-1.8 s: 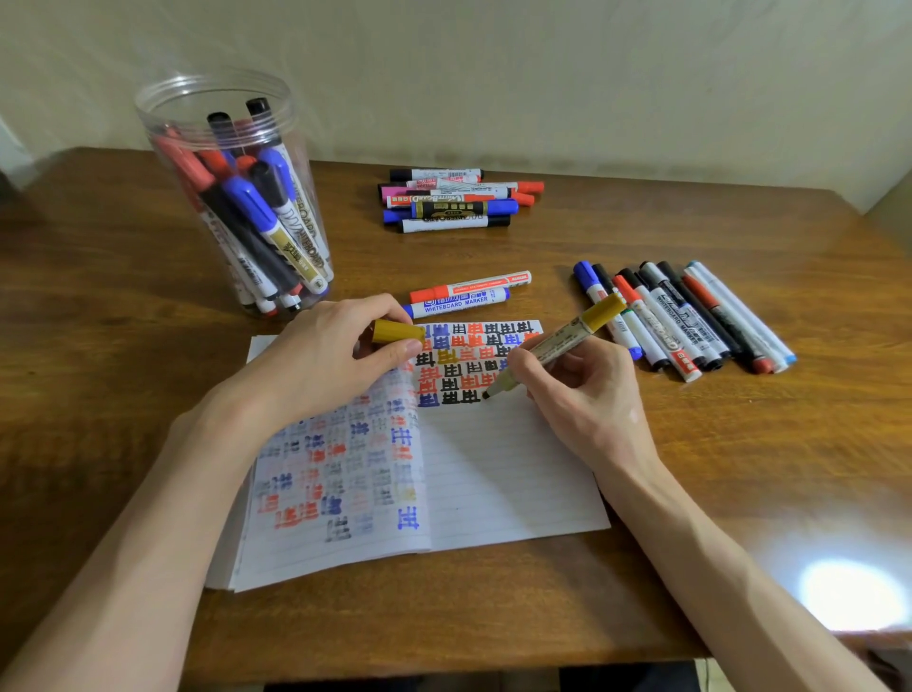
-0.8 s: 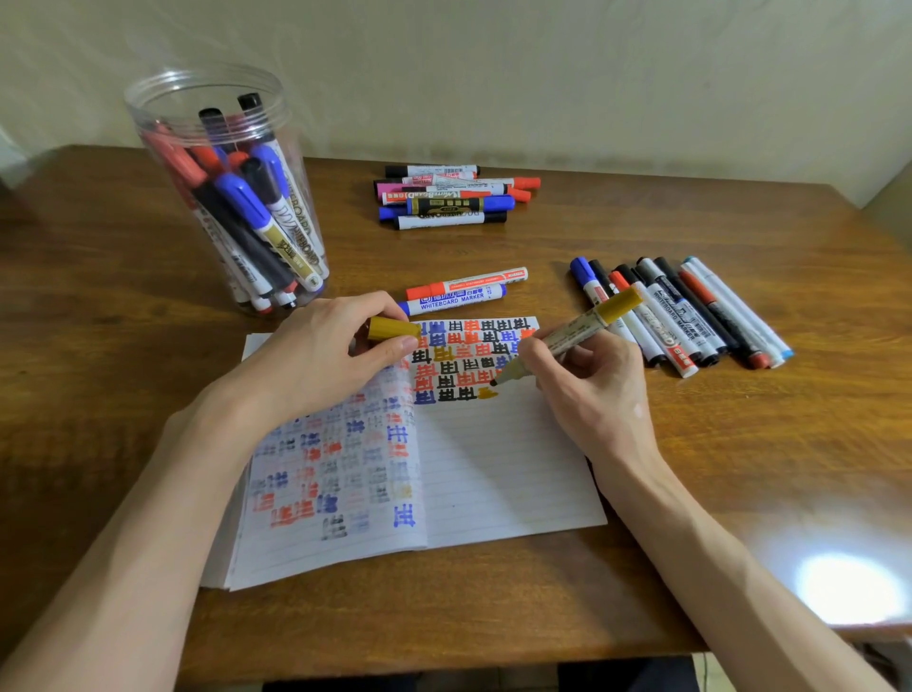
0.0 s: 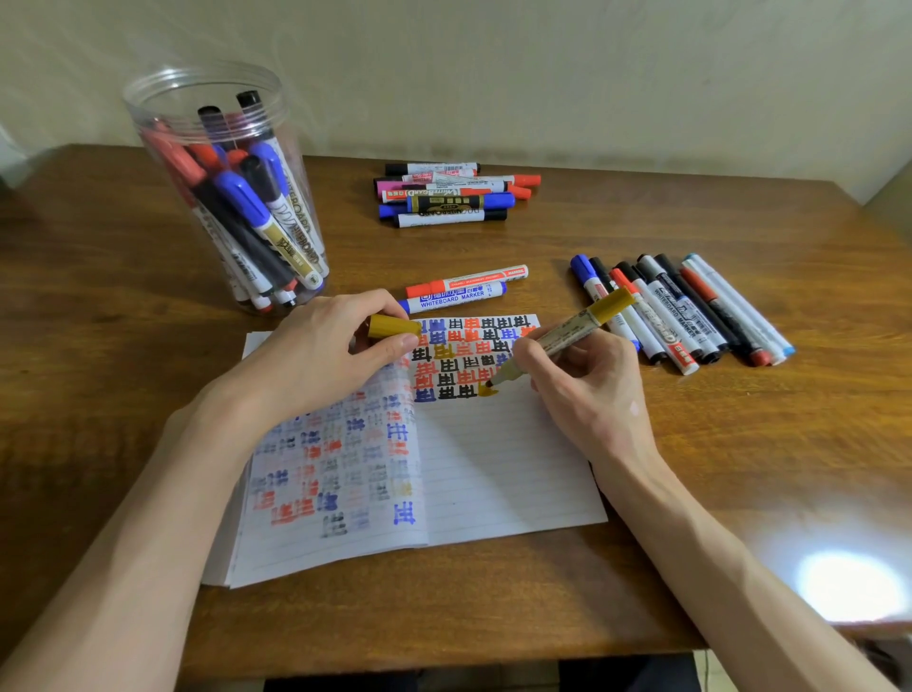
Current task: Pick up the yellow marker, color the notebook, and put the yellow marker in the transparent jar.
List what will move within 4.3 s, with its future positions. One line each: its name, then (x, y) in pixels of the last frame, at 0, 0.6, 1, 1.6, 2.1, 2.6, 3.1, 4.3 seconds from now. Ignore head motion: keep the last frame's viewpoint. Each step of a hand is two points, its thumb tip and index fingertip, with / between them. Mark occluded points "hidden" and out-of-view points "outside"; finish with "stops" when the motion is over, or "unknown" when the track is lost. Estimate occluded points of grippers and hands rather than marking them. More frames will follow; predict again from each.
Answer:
yellow marker: (563, 337) (568, 334) (572, 334) (586, 318) (532, 329) (507, 343) (499, 340) outside
yellow marker cap: (393, 327) (393, 327) (397, 323) (450, 343) (446, 348) (440, 337) (437, 334) outside
left hand: (418, 335)/(413, 326) (418, 334)/(416, 324) (420, 331)/(420, 315) (470, 363)/(467, 331) (471, 367)/(470, 334) (458, 350)/(471, 322) (458, 344)/(466, 321) outside
right hand: (520, 342)/(518, 350) (526, 342)/(521, 348) (531, 345)/(527, 353) (539, 322)/(538, 326) (501, 340)/(504, 329) (534, 343)/(521, 337) (521, 345)/(508, 332) (377, 266)/(372, 229)

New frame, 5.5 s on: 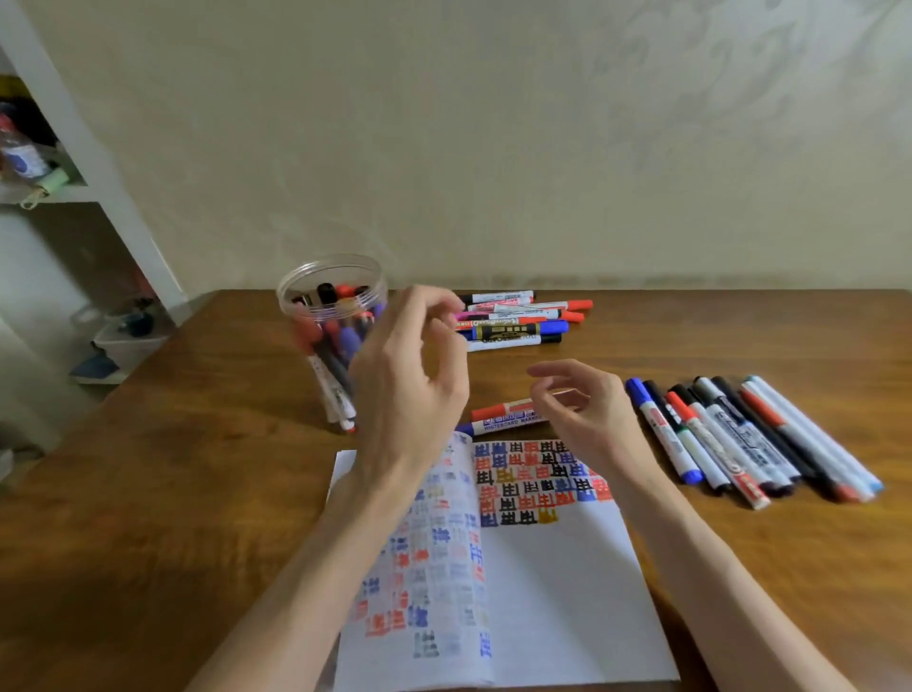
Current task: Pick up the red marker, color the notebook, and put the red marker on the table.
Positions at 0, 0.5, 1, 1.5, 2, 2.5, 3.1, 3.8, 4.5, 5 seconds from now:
red marker with white barrel: (524, 405) (524, 405) (536, 399) (550, 390) (540, 387) (553, 401) (577, 431) (584, 435) (631, 438) (632, 476)
red marker cap: (489, 412) (489, 412) (490, 413) (491, 415) (494, 410) (507, 433) (520, 453) (522, 446) (472, 454) (491, 445)
left hand: (440, 318)/(454, 308) (523, 363)/(524, 354) (512, 395)/(506, 392) (524, 410)/(509, 389) (488, 398)/(479, 441) (526, 438)/(518, 429) (528, 452)/(498, 495) (534, 455)/(535, 464) (489, 451)/(489, 461) (511, 447)/(502, 438)
right hand: (537, 382)/(527, 370) (576, 373)/(572, 359) (561, 376)/(559, 366) (516, 372)/(517, 408) (511, 375)/(511, 412) (524, 392)/(523, 426) (535, 418)/(532, 453) (540, 416)/(542, 456) (586, 427)/(591, 457) (592, 463)/(592, 492)

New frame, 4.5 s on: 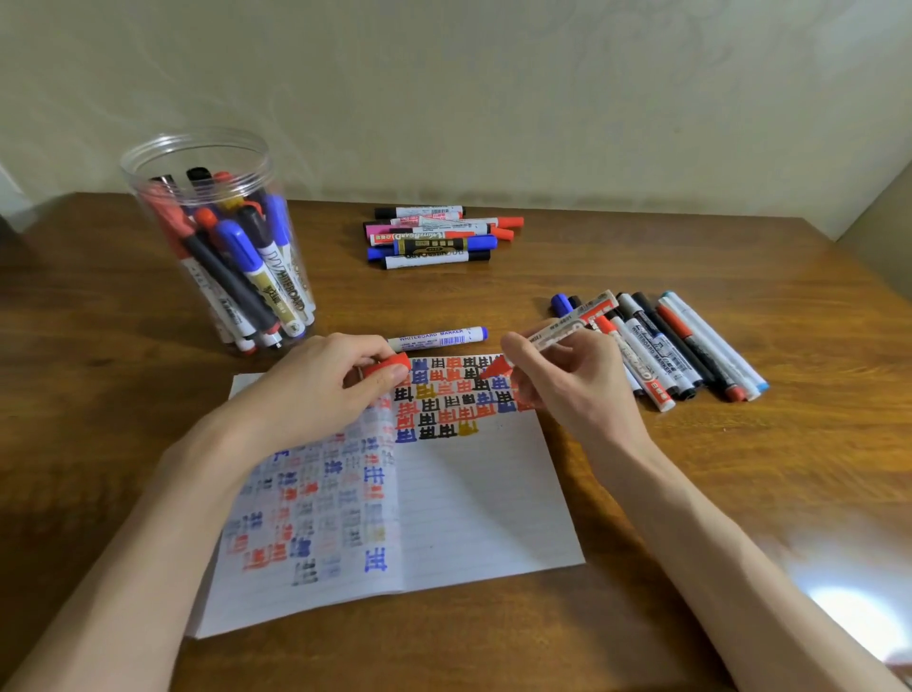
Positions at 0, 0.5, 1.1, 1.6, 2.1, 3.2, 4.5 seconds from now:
red marker with white barrel: (551, 334) (553, 371) (553, 370) (550, 374) (547, 376) (549, 376) (568, 361)
red marker cap: (388, 367) (408, 355) (406, 356) (405, 358) (404, 358) (401, 359) (429, 370)
left hand: (408, 365)/(409, 377) (431, 358)/(423, 352) (428, 359)/(420, 350) (426, 361)/(419, 349) (424, 361)/(419, 350) (423, 363)/(418, 354) (445, 390)/(431, 362)
right hand: (510, 336)/(514, 367) (514, 373)/(513, 401) (517, 372)/(516, 398) (511, 380)/(514, 408) (511, 382)/(517, 413) (511, 379)/(511, 405) (526, 365)/(523, 370)

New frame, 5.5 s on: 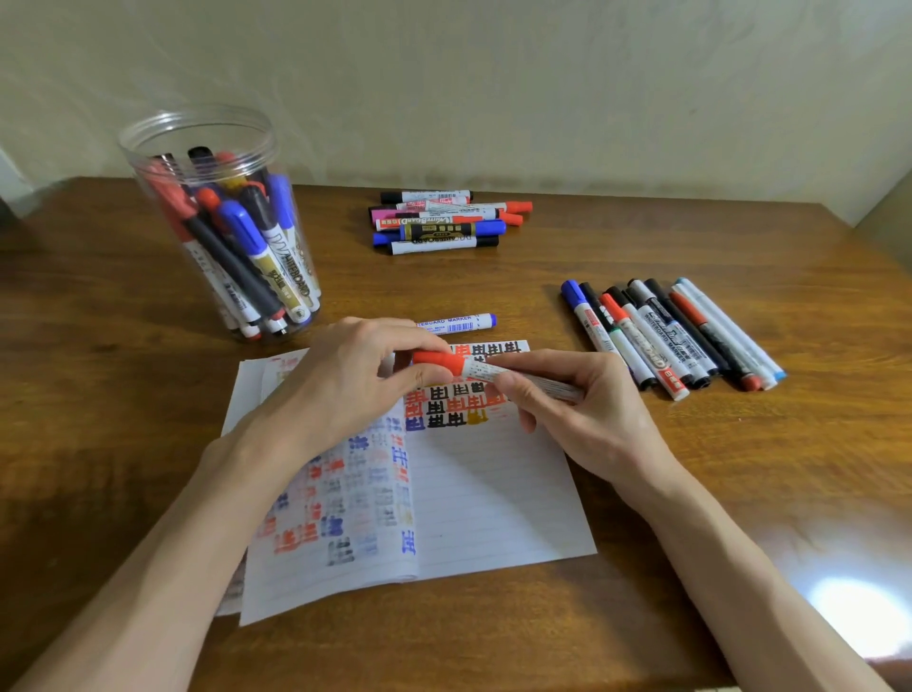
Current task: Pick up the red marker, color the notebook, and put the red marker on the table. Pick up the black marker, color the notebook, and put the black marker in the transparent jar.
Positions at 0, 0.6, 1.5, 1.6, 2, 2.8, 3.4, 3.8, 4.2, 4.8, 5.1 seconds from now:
red marker with white barrel: (497, 375) (504, 376) (584, 297) (622, 298) (631, 313) (604, 315) (599, 325) (603, 328) (608, 331) (617, 336) (617, 336)
red marker cap: (437, 362) (446, 362) (552, 267) (603, 268) (615, 286) (588, 291) (577, 295) hidden hidden hidden hidden
black marker with white barrel: (442, 244) (442, 244) (442, 244) (442, 244) (442, 244) (442, 244) (442, 244) (442, 244) (442, 244) (442, 244) (450, 283)
black marker cap: (487, 241) (487, 241) (487, 241) (487, 241) (487, 241) (487, 241) (487, 241) (487, 241) (487, 241) (487, 241) (494, 284)
left hand: (455, 374)/(461, 350) (462, 369)/(470, 344) (461, 347)/(456, 258) (462, 350)/(459, 270) (437, 332)/(444, 280) (427, 323)/(436, 277) (426, 320)/(435, 275) (416, 329)/(419, 281) (502, 208)/(477, 182) (486, 195)/(464, 187) (481, 215)/(470, 195)
right hand: (508, 379)/(497, 368) (507, 377)/(499, 365) (568, 281)/(578, 301) (610, 279)/(619, 298) (620, 291)/(639, 289) (597, 297)/(610, 290) (578, 316)/(587, 301) (557, 310)/(563, 301) (497, 284)/(509, 257) (495, 301)/(504, 265) (507, 297)/(514, 265)

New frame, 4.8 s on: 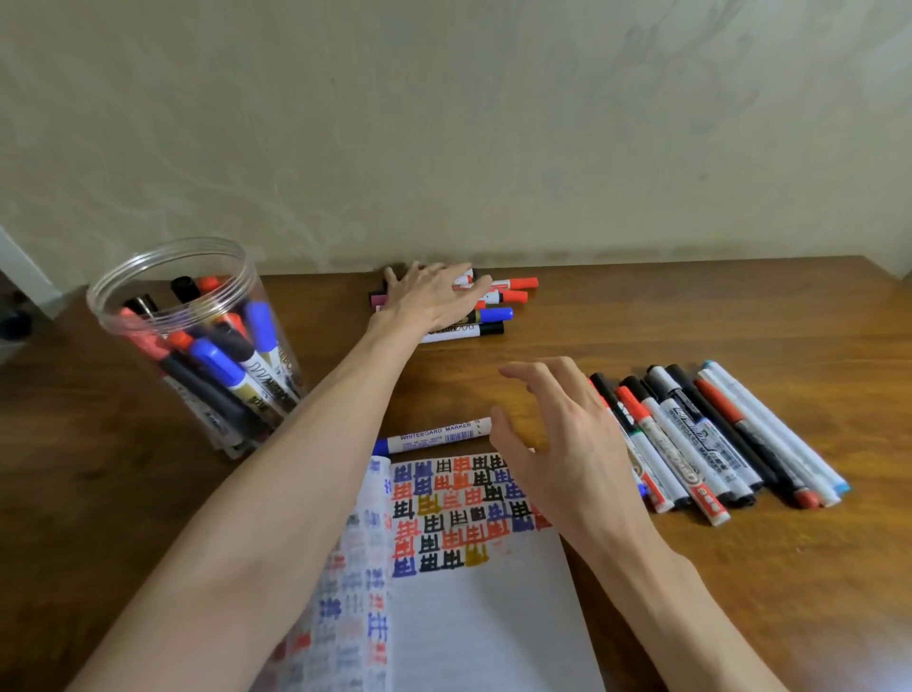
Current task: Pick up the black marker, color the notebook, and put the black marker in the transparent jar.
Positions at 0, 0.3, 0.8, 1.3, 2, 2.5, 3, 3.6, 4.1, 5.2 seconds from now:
black marker with white barrel: (456, 332) (451, 378) (445, 431) (447, 432) (482, 404) (497, 377) (413, 366) (493, 420) (506, 413) (574, 393)
black marker cap: (492, 328) (499, 377) (508, 426) (498, 429) (546, 394) (562, 383) (481, 410) (415, 462) hidden hidden
bunch of assorted markers: (455, 297) (450, 311) (432, 347) (431, 365) (429, 364) (428, 370) (418, 373) stops
left hand: (488, 278)/(467, 267) (484, 300)/(472, 276) (464, 336)/(454, 302) (462, 357)/(451, 322) (435, 339)/(442, 319) (431, 369)/(451, 313) (462, 406)/(471, 387) (443, 474)/(441, 465) (437, 474)/(429, 506) (402, 477)/(396, 515)
right hand: (495, 411)/(503, 369) (508, 405)/(514, 368) (509, 420)/(505, 403) (506, 420)/(498, 405) (554, 398)/(547, 384) (574, 384)/(571, 371) (486, 419)/(478, 402) (462, 429)/(462, 461) (471, 429)/(453, 449) (524, 398)/(523, 440)

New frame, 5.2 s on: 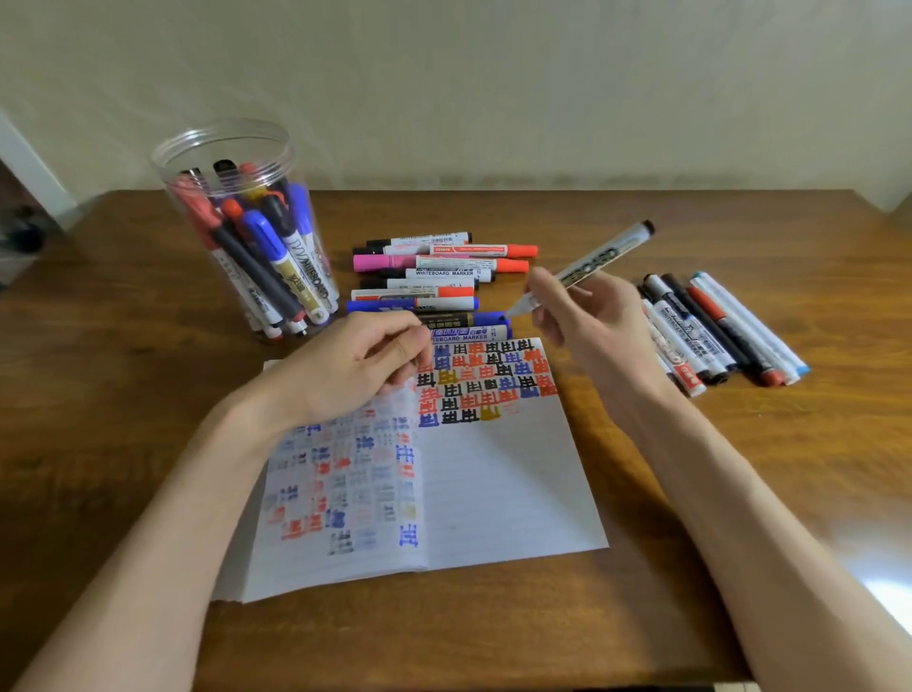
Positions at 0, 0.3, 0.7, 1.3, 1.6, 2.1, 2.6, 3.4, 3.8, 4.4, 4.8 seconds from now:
black marker with white barrel: (581, 268) (587, 327) (583, 352) (580, 353) (573, 357) (572, 358) (584, 353) (583, 354) (585, 352) (601, 343) (591, 339)
black marker cap: hidden hidden (429, 354) (426, 350) (425, 342) (427, 337) (428, 338) (429, 340) (429, 340) (446, 327) (461, 355)
left hand: (430, 336)/(423, 372) (438, 339)/(430, 357) (459, 357)/(452, 364) (455, 350)/(448, 359) (451, 345)/(447, 346) (451, 343)/(450, 337) (450, 345)/(451, 338) (451, 348)/(450, 340) (452, 346)/(451, 340) (444, 338)/(460, 308) (463, 378)/(478, 342)
right hand: (537, 273)/(533, 315) (542, 334)/(536, 352) (541, 358)/(536, 375) (537, 358)/(535, 378) (529, 366)/(530, 382) (527, 368)/(527, 383) (537, 359)/(535, 376) (537, 358)/(537, 371) (542, 359)/(539, 377) (557, 352)/(552, 366) (551, 338)/(546, 342)

